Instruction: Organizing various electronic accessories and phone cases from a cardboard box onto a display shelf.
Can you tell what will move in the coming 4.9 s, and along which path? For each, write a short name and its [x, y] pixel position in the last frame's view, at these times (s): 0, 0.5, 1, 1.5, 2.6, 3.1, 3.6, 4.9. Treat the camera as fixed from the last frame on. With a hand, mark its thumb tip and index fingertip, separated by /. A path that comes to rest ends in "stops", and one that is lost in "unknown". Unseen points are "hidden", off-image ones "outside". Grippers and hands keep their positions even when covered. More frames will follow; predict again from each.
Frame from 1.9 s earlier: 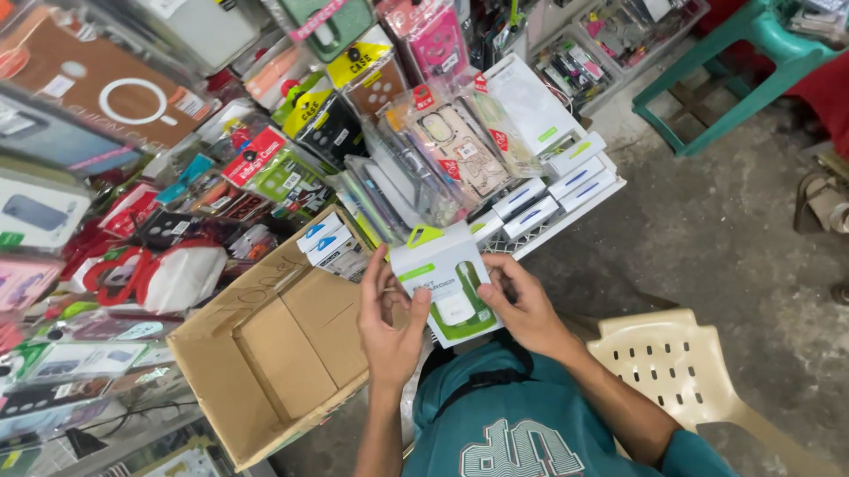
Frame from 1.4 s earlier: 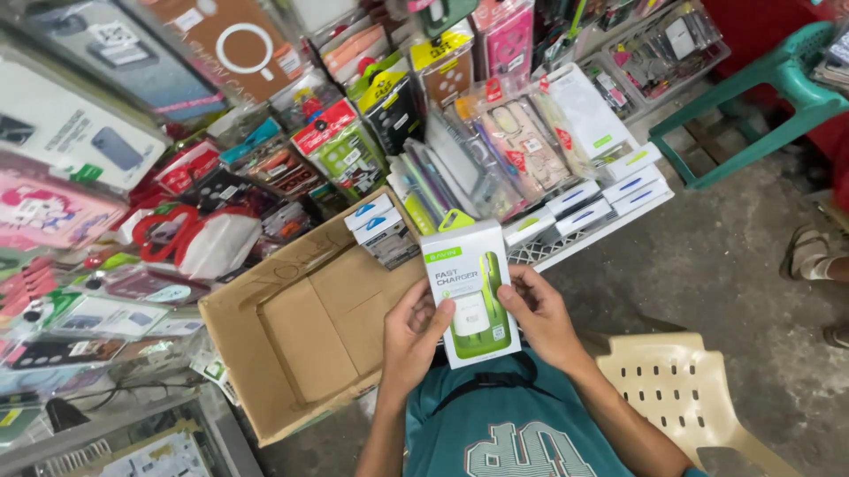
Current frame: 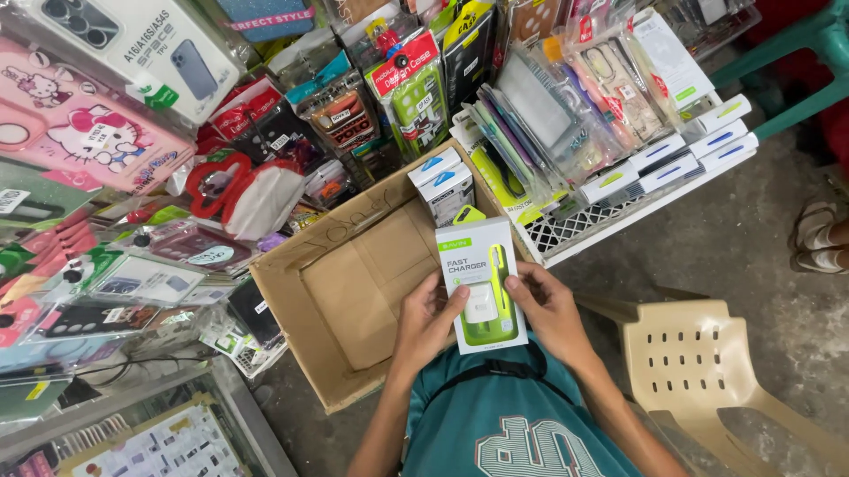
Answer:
white and green charger box: [480, 285] [461, 279] [392, 214] [381, 212] stops
white and green charger box: [608, 184] [608, 184] [608, 184] [608, 184] [608, 184] [593, 213] [585, 215] [434, 258]
left hand: [466, 291]/[466, 272] [446, 283]/[444, 265] [388, 234]/[370, 218] [387, 230]/[362, 216] [579, 236]/[575, 200] [579, 237]/[569, 204] [566, 236]/[564, 207] [428, 270]/[408, 254]
right hand: [510, 282]/[503, 271] [500, 281]/[494, 269] [492, 294]/[484, 277] [498, 303]/[493, 286] [608, 224]/[625, 169] [606, 232]/[599, 204] [613, 226]/[618, 184] [476, 269]/[472, 238]

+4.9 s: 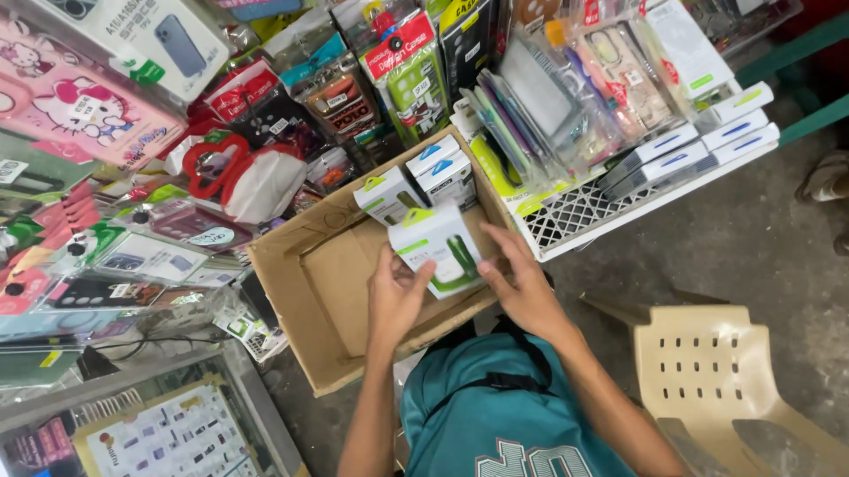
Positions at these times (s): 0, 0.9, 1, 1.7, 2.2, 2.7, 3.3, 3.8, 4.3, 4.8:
white and green charger box: [390, 199] [394, 187] [395, 185] [392, 231] [399, 238] hidden hidden hidden hidden hidden
white and green charger box: [439, 250] [408, 211] [408, 209] [409, 255] [413, 260] [418, 253] [415, 252] [426, 272] [428, 278] [421, 279]
pair of white and light blue charger boxes: [443, 172] [443, 172] [443, 172] [442, 187] [467, 244] [454, 219] [455, 225] [460, 242] [465, 254] [465, 257]
left hand: [432, 263]/[414, 245] [421, 230]/[385, 210] [422, 228]/[382, 206] [414, 265]/[400, 248] [414, 268]/[414, 257] [419, 254]/[405, 243] [412, 245]/[396, 246] [418, 263]/[389, 240] [427, 269]/[392, 247] [415, 273]/[415, 255]
right hand: [479, 263]/[477, 232] [479, 291]/[478, 267] [480, 290]/[479, 266] [461, 204]/[441, 142] [459, 242]/[445, 203] [462, 268]/[434, 210] [446, 214]/[448, 176] [438, 235]/[436, 202] stops

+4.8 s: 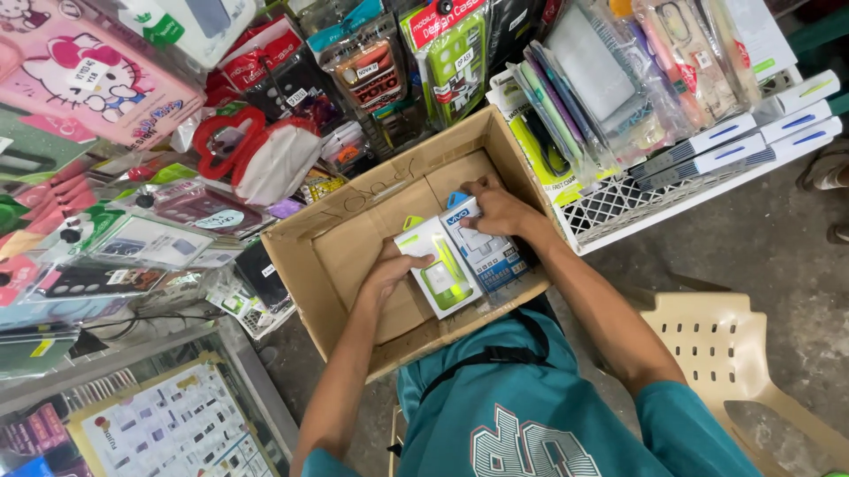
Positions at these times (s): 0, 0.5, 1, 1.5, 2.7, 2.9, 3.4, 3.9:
white and green charger box: hidden [420, 225] [454, 209] [456, 209] [456, 169] [457, 170] [455, 172] [446, 172]
white and green charger box: [439, 266] [413, 244] [435, 222] [432, 216] [434, 181] [435, 180] [433, 184] [427, 184]
pair of white and light blue charger boxes: [486, 245] [491, 200] [488, 191] [491, 184] [492, 156] stops
left hand: [433, 260]/[432, 240] [408, 259]/[413, 215] [423, 231]/[433, 177] [470, 243]/[412, 181] [470, 205]/[417, 172] [467, 209]/[417, 172] [473, 208]/[417, 174] [470, 213]/[421, 179]
right hand: [464, 226]/[462, 188] [496, 232]/[497, 174] [478, 220]/[510, 164] [471, 204]/[514, 168] [503, 200]/[511, 176] [481, 221]/[494, 225] [484, 242]/[495, 197] [507, 233]/[508, 202]

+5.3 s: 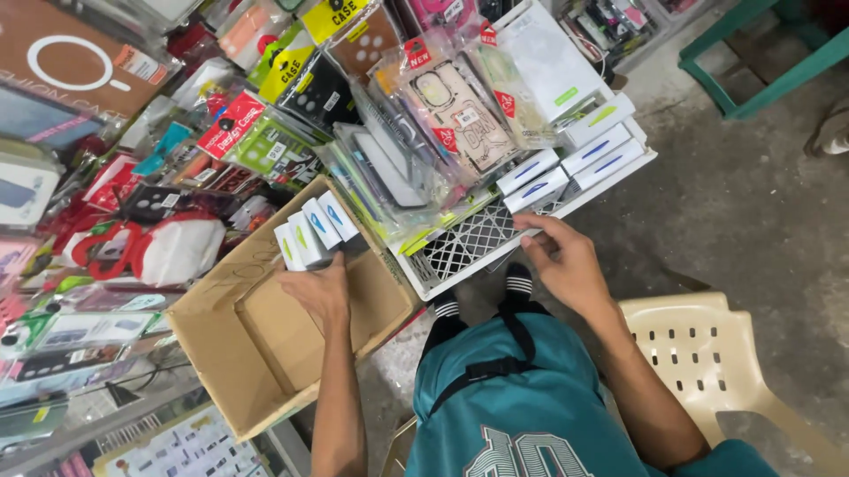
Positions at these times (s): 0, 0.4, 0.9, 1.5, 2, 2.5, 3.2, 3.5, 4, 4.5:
pair of white and dark blue boxes: [533, 182] [533, 182] [533, 182] [537, 184] [520, 214] [421, 311] [378, 293] [360, 280] [354, 276] [358, 265]
left hand: [340, 254]/[282, 261] [350, 260]/[287, 257] [412, 256]/[404, 246] [533, 213]/[513, 166] [514, 243]/[492, 202] [402, 354]/[332, 305] [303, 301]/[298, 260] [359, 308]/[330, 260] [377, 298]/[326, 256] [385, 284]/[336, 247]
right hand: [524, 243]/[518, 218] [538, 240]/[535, 215] [551, 240]/[549, 217] [577, 254]/[574, 229] [544, 256]/[581, 199] [433, 365]/[420, 284] [355, 314]/[396, 282] [348, 313]/[380, 276] [345, 314]/[359, 275] [355, 317]/[353, 270]

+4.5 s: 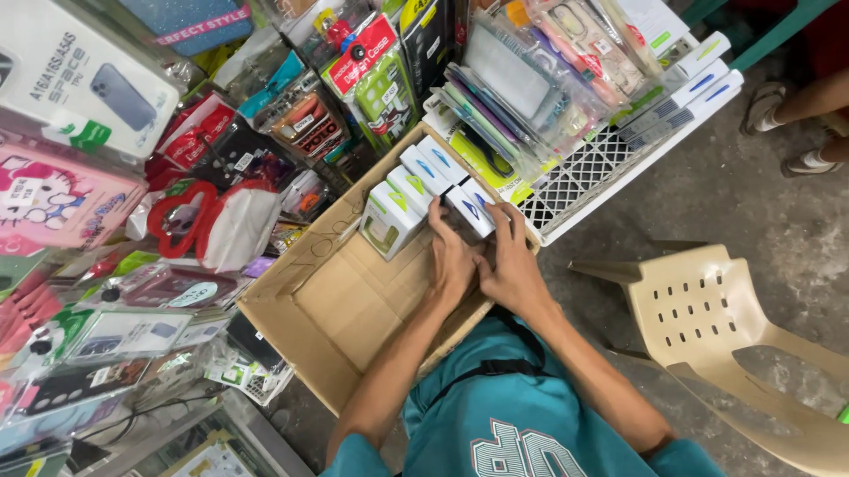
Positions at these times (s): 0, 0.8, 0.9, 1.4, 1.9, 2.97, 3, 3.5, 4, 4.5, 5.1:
white and green charger box: [410, 191] [410, 191] [410, 191] [410, 191] [410, 191] [470, 268] [470, 268] [465, 276] [489, 265] [486, 273] [484, 271]
white and green charger box: [390, 216] [390, 216] [390, 216] [390, 216] [390, 216] [445, 274] [445, 273] [442, 272] [455, 262] stops
left hand: [480, 238]/[432, 199] [473, 243]/[442, 191] [472, 247]/[445, 194] [482, 233]/[446, 189] [458, 249]/[440, 197] [457, 302]/[461, 250] [456, 303]/[460, 249] [447, 302]/[444, 237] [452, 285]/[471, 236] [445, 286]/[462, 246] [464, 226]/[427, 198]
right hand: [480, 260]/[488, 205] [479, 263]/[495, 215] [486, 249]/[498, 210] [501, 241]/[519, 217] [487, 229]/[487, 213] [488, 248]/[488, 219] [490, 252]/[492, 219] [486, 272]/[472, 263] [506, 270]/[495, 261] [498, 267]/[491, 257] [460, 265]/[469, 239]

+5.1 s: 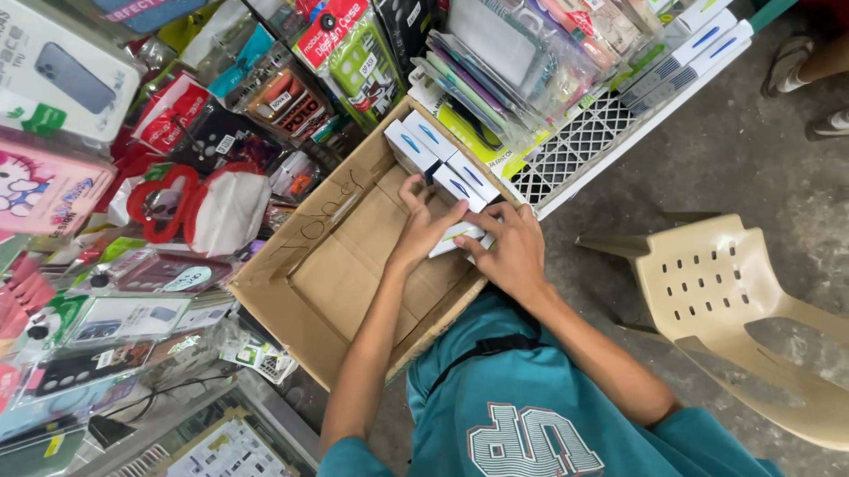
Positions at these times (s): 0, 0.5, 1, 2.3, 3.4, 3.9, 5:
left hand: [461, 203]/[423, 175] [460, 193]/[406, 163] [441, 225]/[440, 221] [467, 210]/[430, 184] [472, 210]/[433, 181] [449, 223]/[456, 222] [454, 263]/[459, 214]
right hand: [456, 243]/[465, 215] [463, 237]/[486, 207] [469, 231]/[485, 202] [495, 214]/[494, 193] [499, 216]/[483, 207] [498, 253]/[492, 215] [502, 258]/[494, 211]

